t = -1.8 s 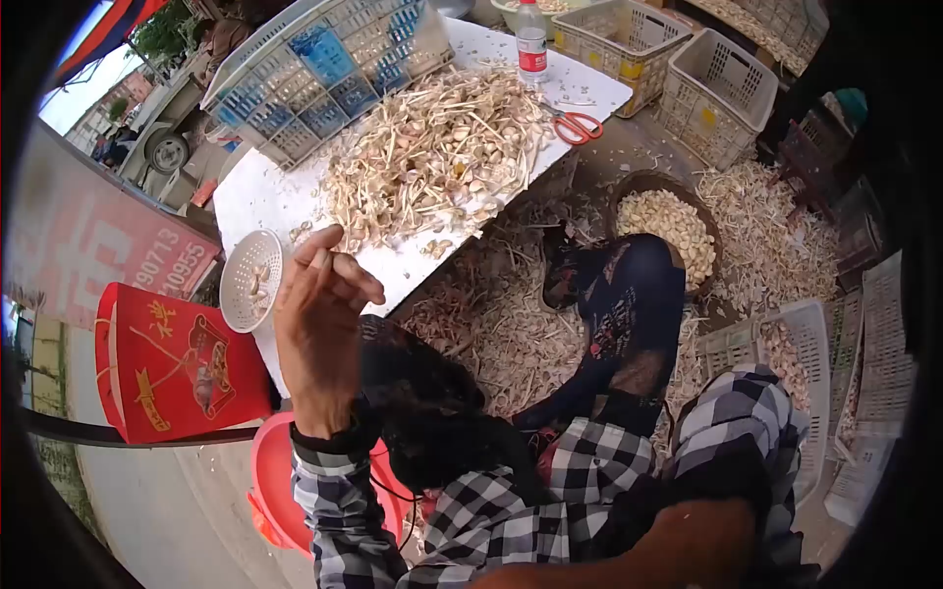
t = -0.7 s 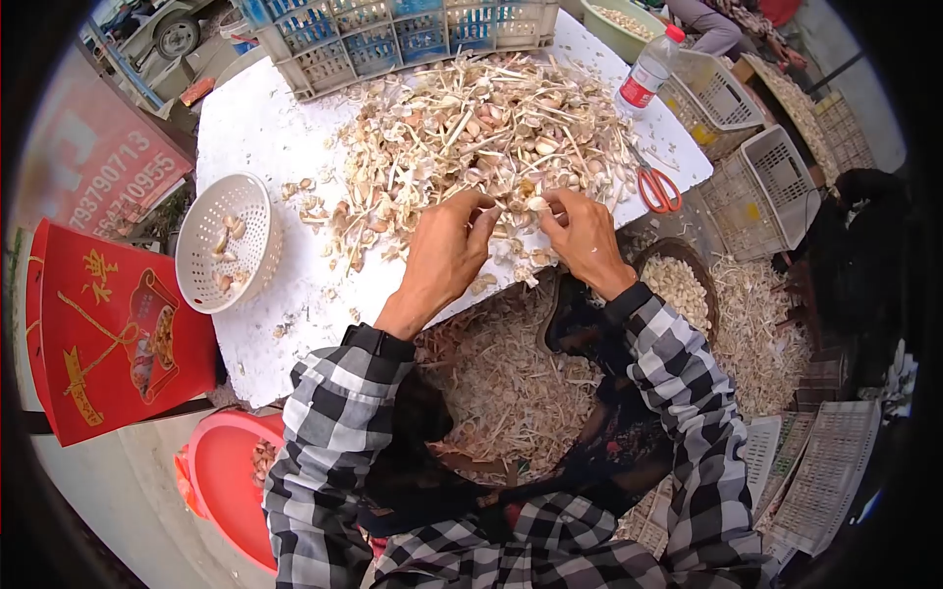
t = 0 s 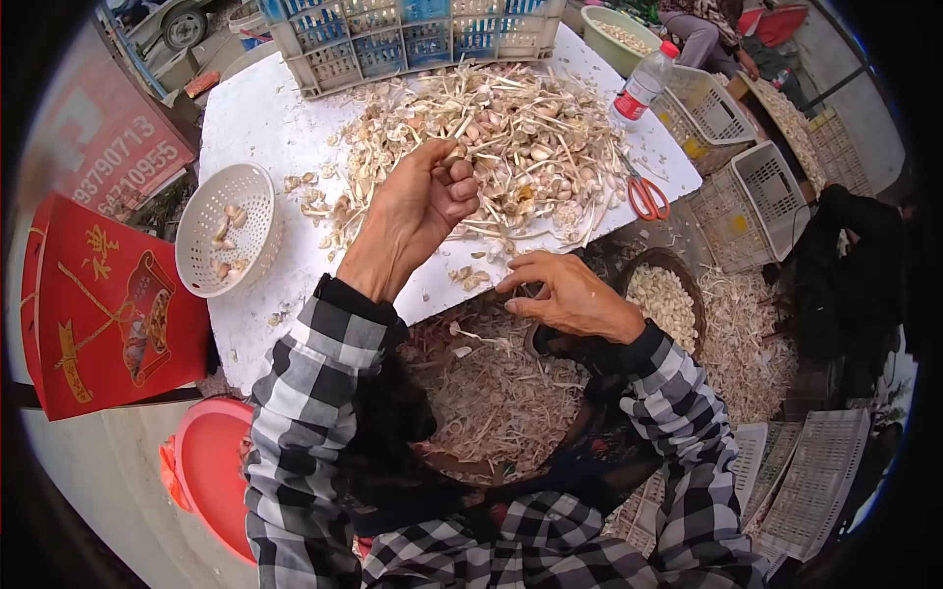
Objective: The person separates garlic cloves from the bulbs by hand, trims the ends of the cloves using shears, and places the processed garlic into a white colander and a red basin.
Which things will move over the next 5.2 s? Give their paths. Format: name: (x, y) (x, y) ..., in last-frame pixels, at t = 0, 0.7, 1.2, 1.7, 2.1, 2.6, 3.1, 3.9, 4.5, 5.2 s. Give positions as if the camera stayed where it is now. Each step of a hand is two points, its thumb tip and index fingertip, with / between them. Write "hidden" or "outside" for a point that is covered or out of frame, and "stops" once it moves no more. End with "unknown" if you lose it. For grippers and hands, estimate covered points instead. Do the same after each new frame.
orange-handled shears: (641, 188) (641, 188) (641, 188) (641, 188) (641, 188) (641, 188) (641, 188) (641, 188) (636, 184) (545, 268)
handful of garlic cloves: hidden hidden (465, 265) (458, 256) (460, 256) (456, 255) (437, 242) (467, 258) (468, 257) (484, 262)
left hand: (455, 146)/(455, 169) (455, 233)/(468, 232) (455, 237)/(475, 243) (441, 231)/(469, 227) (431, 219)/(470, 223) (444, 229)/(463, 225) (422, 215)/(440, 212) (463, 217)/(479, 227) (465, 221)/(483, 224) (493, 234)/(500, 241)
right hand: (517, 287)/(513, 275) (525, 219)/(520, 209) (494, 224)/(489, 217) (523, 230)/(515, 209) (503, 237)/(504, 230) (496, 215)/(493, 207) (482, 221)/(477, 205) (492, 224)/(498, 215) (640, 197)/(645, 189) (545, 286)/(566, 247)

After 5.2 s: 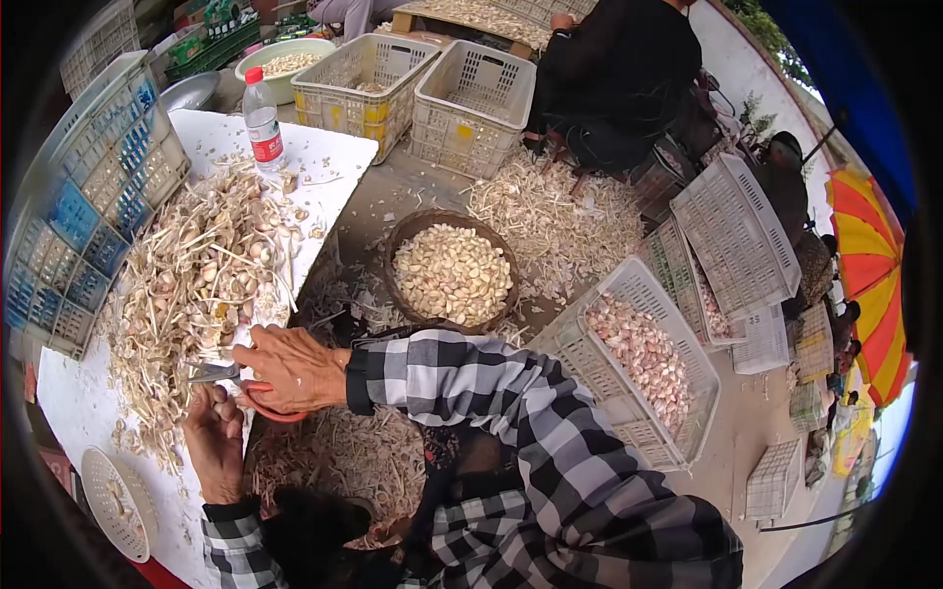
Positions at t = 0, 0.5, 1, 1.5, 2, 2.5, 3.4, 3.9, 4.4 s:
orange-handled shears: (243, 381) (251, 391) (226, 383) (216, 335) (207, 346) (192, 364) (209, 370) (189, 389) (174, 410)
handful of garlic cloves: (213, 411) (215, 411) (208, 422) (184, 418) (214, 417) (217, 419) (202, 430) (156, 441) (136, 456)
left hand: (199, 389)/(208, 388) (196, 390)/(199, 399) (186, 403)/(193, 414) (163, 403)/(170, 395) (194, 394)/(195, 384) (194, 403)/(206, 396) (177, 415)/(188, 405) (137, 432)/(143, 422) (119, 449)/(120, 441)
right hand: (258, 392)/(244, 350) (251, 411)/(242, 375) (208, 392)/(224, 398) (212, 337)/(212, 322) (216, 350)/(213, 336) (185, 378)/(183, 356) (203, 381)/(200, 356) (196, 391)/(193, 378) (181, 407)/(170, 393)

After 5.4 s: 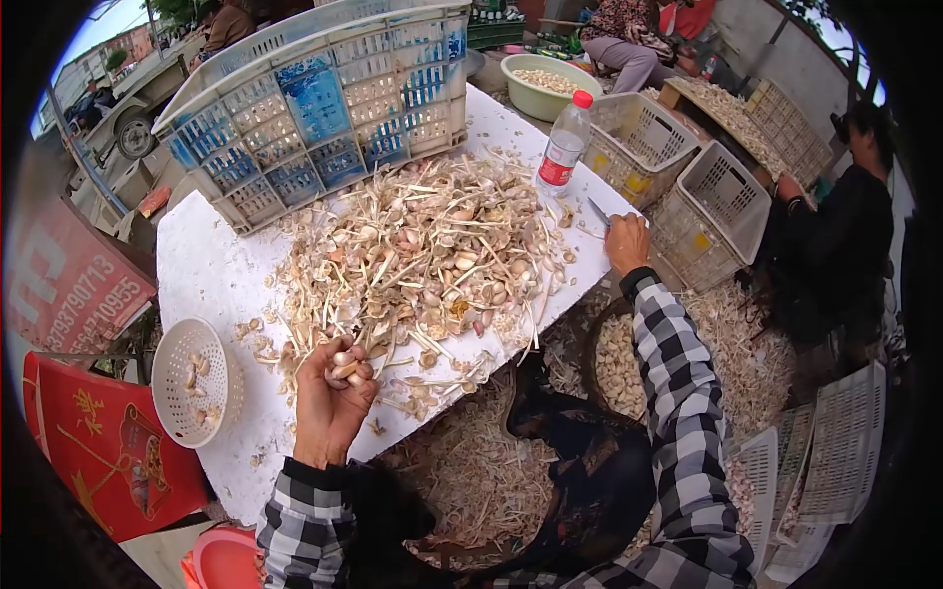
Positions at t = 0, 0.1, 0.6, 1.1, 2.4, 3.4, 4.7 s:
handful of garlic cloves: (346, 367) (351, 366) (360, 363) (381, 360) (477, 367) (465, 361) (462, 361)
left hand: (333, 342)/(345, 342) (339, 340)/(352, 339) (349, 336)/(362, 336) (371, 334)/(382, 335) (466, 335)/(488, 342) (459, 329)/(479, 337) (455, 328)/(476, 332)
right hand: (611, 229)/(612, 221) (590, 224)/(589, 212) (593, 224)/(590, 213) (574, 268)/(571, 262) (558, 253)/(553, 249) (575, 249)/(564, 239) (582, 252)/(570, 257)

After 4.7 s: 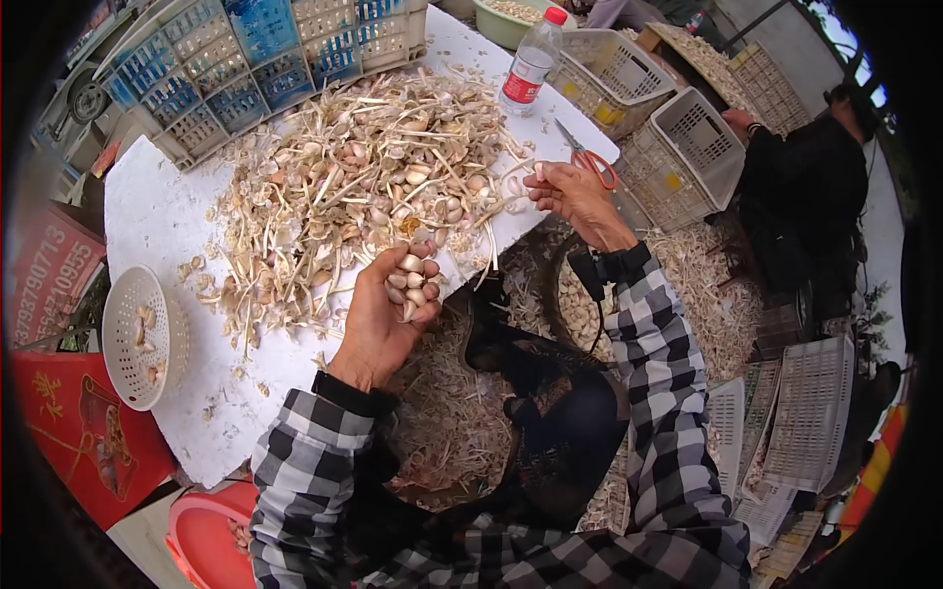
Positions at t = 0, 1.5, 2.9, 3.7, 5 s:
handful of garlic cloves: (411, 283) (428, 283) (408, 292) (398, 288) (384, 266)
left hand: (402, 245)/(426, 249) (418, 253)/(440, 253) (399, 249)/(419, 253) (392, 247)/(411, 248) (397, 234)/(406, 249)
right hand: (548, 168)/(534, 173) (523, 204)/(516, 195) (499, 192)/(489, 177) (516, 162)/(512, 154) (427, 243)/(416, 237)

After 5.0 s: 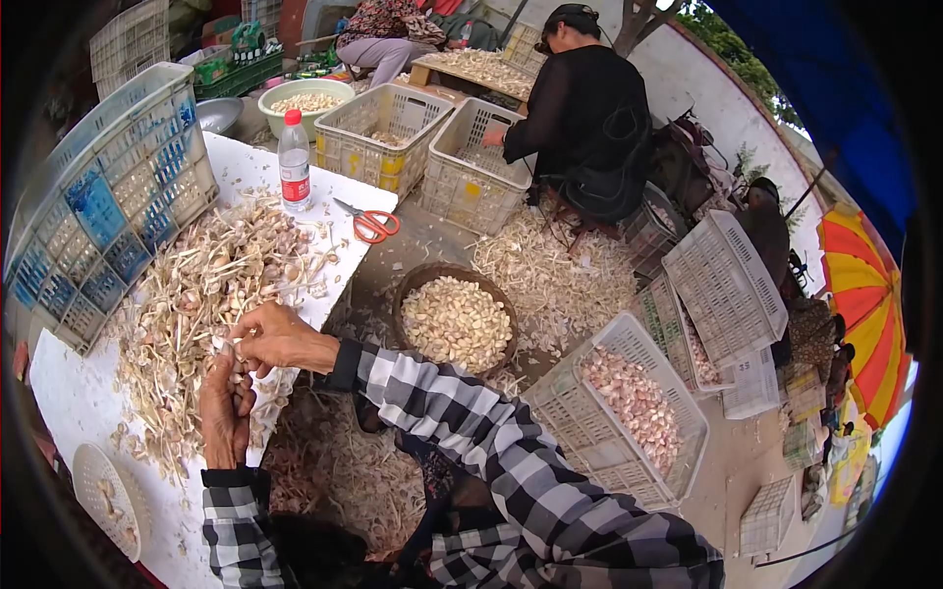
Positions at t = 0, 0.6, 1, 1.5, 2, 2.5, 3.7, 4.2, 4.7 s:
handful of garlic cloves: (236, 377) (249, 363) (244, 374) (121, 416) (120, 511) stops
dry garlic root piece with husk: hidden hidden hidden hidden hidden hidden (241, 332) (240, 351) hidden
left hand: (223, 350)/(235, 358) (205, 355)/(218, 359) (202, 363)/(216, 363) (92, 423)/(100, 417) (102, 465)/(99, 451) (123, 356)/(137, 339) (230, 398)/(234, 381) (216, 390)/(223, 376) (218, 393)/(223, 378)
right hand: (241, 347)/(237, 347) (228, 334)/(225, 335) (215, 354)/(213, 345) (199, 355)/(195, 343) (247, 349)/(250, 347) (278, 415)/(270, 409) (247, 338)/(245, 325) (240, 354)/(239, 355) (371, 159)/(367, 168)

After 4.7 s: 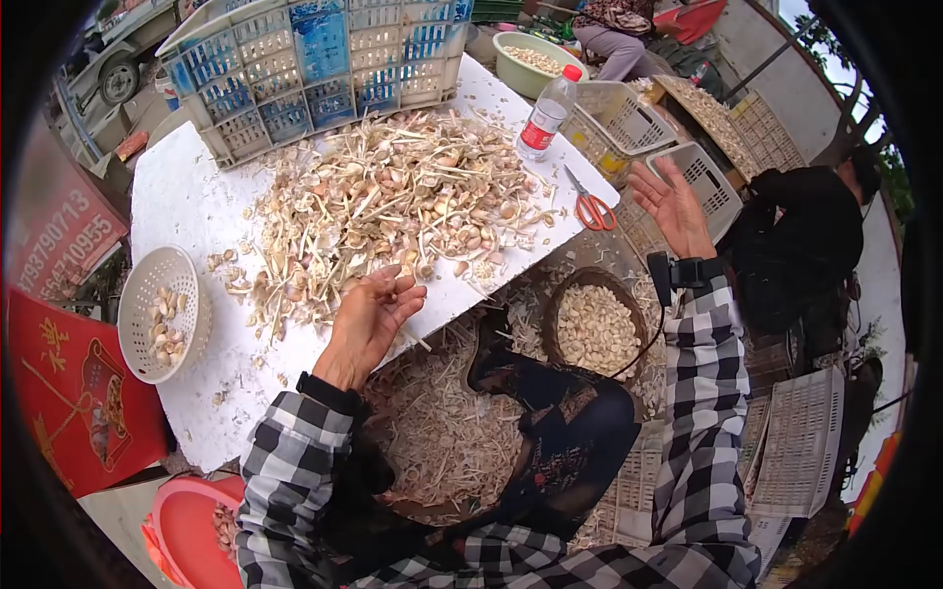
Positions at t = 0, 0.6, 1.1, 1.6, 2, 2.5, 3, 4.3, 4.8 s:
small peeled garlic clove: hidden hidden hidden hidden hidden hidden hidden (641, 323) (666, 364)
left hand: (390, 283)/(397, 270) (396, 277)/(409, 271) (401, 280)/(415, 276) (408, 282)/(423, 276) (408, 282)/(423, 275) (427, 278)/(434, 288) (415, 276)/(431, 279) (607, 480)/(616, 481) (707, 555)/(703, 540)
right hand: (658, 162)/(639, 164) (496, 225)/(495, 217) (501, 224)/(496, 211) (504, 221)/(500, 210) (501, 230)/(501, 219) (440, 288)/(435, 286) (480, 212)/(478, 202) (645, 334)/(640, 327) (672, 372)/(663, 364)

